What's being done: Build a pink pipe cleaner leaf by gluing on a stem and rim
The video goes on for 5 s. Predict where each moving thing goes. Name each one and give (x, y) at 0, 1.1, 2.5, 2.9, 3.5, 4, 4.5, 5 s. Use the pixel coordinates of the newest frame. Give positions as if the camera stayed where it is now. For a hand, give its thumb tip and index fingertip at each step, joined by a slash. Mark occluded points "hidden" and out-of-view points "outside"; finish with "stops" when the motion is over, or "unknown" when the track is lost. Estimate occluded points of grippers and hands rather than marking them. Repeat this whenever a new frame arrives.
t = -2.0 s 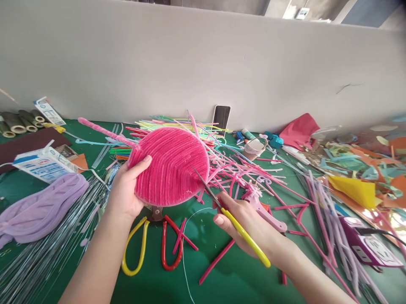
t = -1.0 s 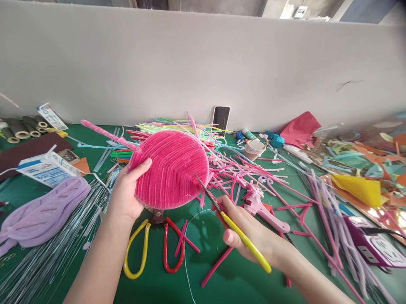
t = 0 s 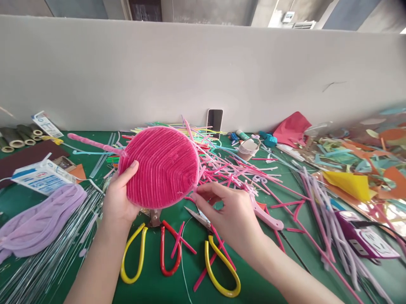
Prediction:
pink pipe cleaner leaf with stem: (160, 167) (164, 170) (159, 164) (161, 165) (169, 171) (172, 172) (175, 172) (181, 174)
left hand: (140, 160)/(139, 155) (144, 164)/(142, 156) (138, 159)/(133, 150) (146, 166)/(136, 152) (149, 164)/(143, 154) (152, 164)/(149, 157) (159, 165)/(155, 158) (164, 166)/(162, 161)
right hand: (195, 196)/(195, 194) (201, 187)/(196, 189) (196, 197)/(196, 185) (195, 185)/(194, 184) (195, 207)/(203, 203) (203, 193)/(201, 201) (203, 188)/(198, 193) (208, 181)/(203, 188)

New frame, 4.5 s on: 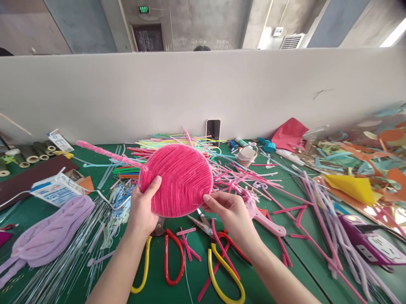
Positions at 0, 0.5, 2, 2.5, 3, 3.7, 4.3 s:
pink pipe cleaner leaf with stem: (177, 181) (182, 182) (167, 150) (162, 151) (170, 153) (204, 181) (262, 169)
yellow and red scissors with dark pivot: (159, 234) (159, 234) (159, 234) (159, 234) (159, 234) (159, 234) (142, 226)
left hand: (162, 175)/(158, 168) (167, 176)/(165, 171) (176, 182)/(182, 178) (167, 179)/(171, 177) (171, 182)/(175, 182) (194, 229)/(202, 226) (155, 264)/(165, 249)
right hand: (202, 195)/(198, 200) (207, 188)/(203, 195) unknown

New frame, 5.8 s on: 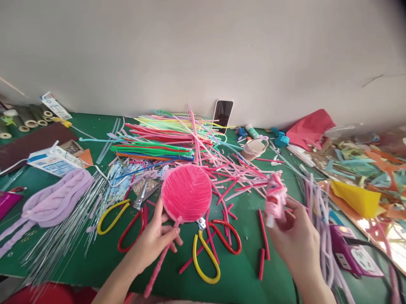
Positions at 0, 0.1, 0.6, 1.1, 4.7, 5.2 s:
pink pipe cleaner leaf with stem: (187, 194) (189, 192) (175, 187) (174, 186) (190, 196) hidden
pink hot glue gun: (275, 200) (305, 205) (320, 203) (270, 201) (223, 185) (224, 184)
left hand: (181, 225)/(162, 196) (176, 217)/(169, 198) (154, 208)/(147, 192) (235, 205)/(232, 187) (162, 167)/(172, 174) unknown
right hand: (267, 212)/(278, 205) (279, 209)/(292, 206) (287, 198)/(294, 203) (246, 203)/(247, 209) (214, 196)/(224, 200) (215, 196)/(223, 199)

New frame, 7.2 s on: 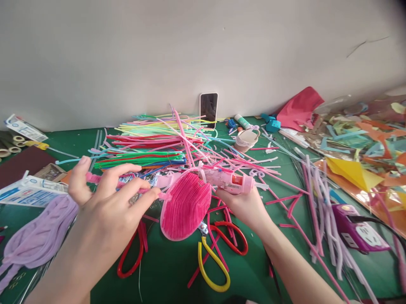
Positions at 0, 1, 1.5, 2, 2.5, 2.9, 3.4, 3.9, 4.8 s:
pink pipe cleaner leaf with stem: (185, 206) (178, 210) (180, 228) stops
pink hot glue gun: (228, 180) (221, 176) (186, 174) (189, 177) (192, 180) (198, 180) (205, 180) (210, 178) (213, 185)
left hand: (144, 196)/(157, 197) (132, 216)/(141, 211) (140, 227)/(145, 226) stops
right hand: (220, 191)/(231, 194) (209, 185)/(205, 183) (187, 184)/(184, 182) unknown

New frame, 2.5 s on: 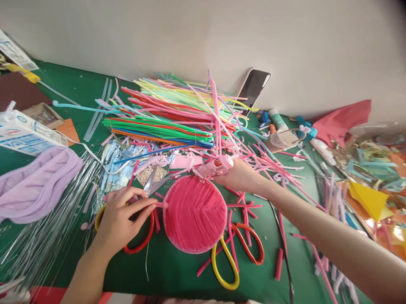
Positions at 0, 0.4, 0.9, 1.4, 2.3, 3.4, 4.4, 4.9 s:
pink hot glue gun: (215, 167) (221, 168) (229, 171) (239, 171) (239, 179) (249, 195) (247, 195) (251, 201)
right hand: (212, 176)/(208, 174) (223, 176)/(217, 176) (233, 181)/(228, 181) (235, 184)/(237, 185) (242, 188)/(241, 190) (254, 202)/(252, 205) (249, 205)/(253, 207) (254, 211)/(258, 213)

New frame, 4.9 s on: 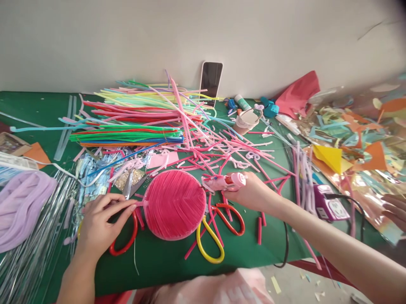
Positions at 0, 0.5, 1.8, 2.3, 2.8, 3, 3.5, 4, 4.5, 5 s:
pink pipe cleaner leaf with stem: (174, 205) (175, 205) (188, 218) stops
pink hot glue gun: (226, 182) (229, 188) (249, 194) stops
long light pink pipe cleaner: hidden hidden (181, 118) (182, 118) (193, 135) (175, 174) (171, 182) (172, 178) (172, 176) (171, 175)
left hand: (132, 205)/(136, 203) (132, 205)/(135, 203) (146, 210)/(151, 209) (122, 209)/(129, 202) (114, 181)/(105, 154) (130, 195)/(144, 190) (144, 220)/(150, 211) (153, 221)/(159, 210) (157, 221)/(161, 208) (161, 222)/(162, 209)
right hand: (230, 191)/(233, 192) (233, 198)/(239, 198) (215, 150)/(216, 158) (180, 116)/(183, 116) (209, 124)/(209, 131) (205, 148)/(202, 154) (192, 151)/(192, 159) (194, 147)/(192, 156) (194, 147)/(190, 155) (194, 150)/(188, 153)

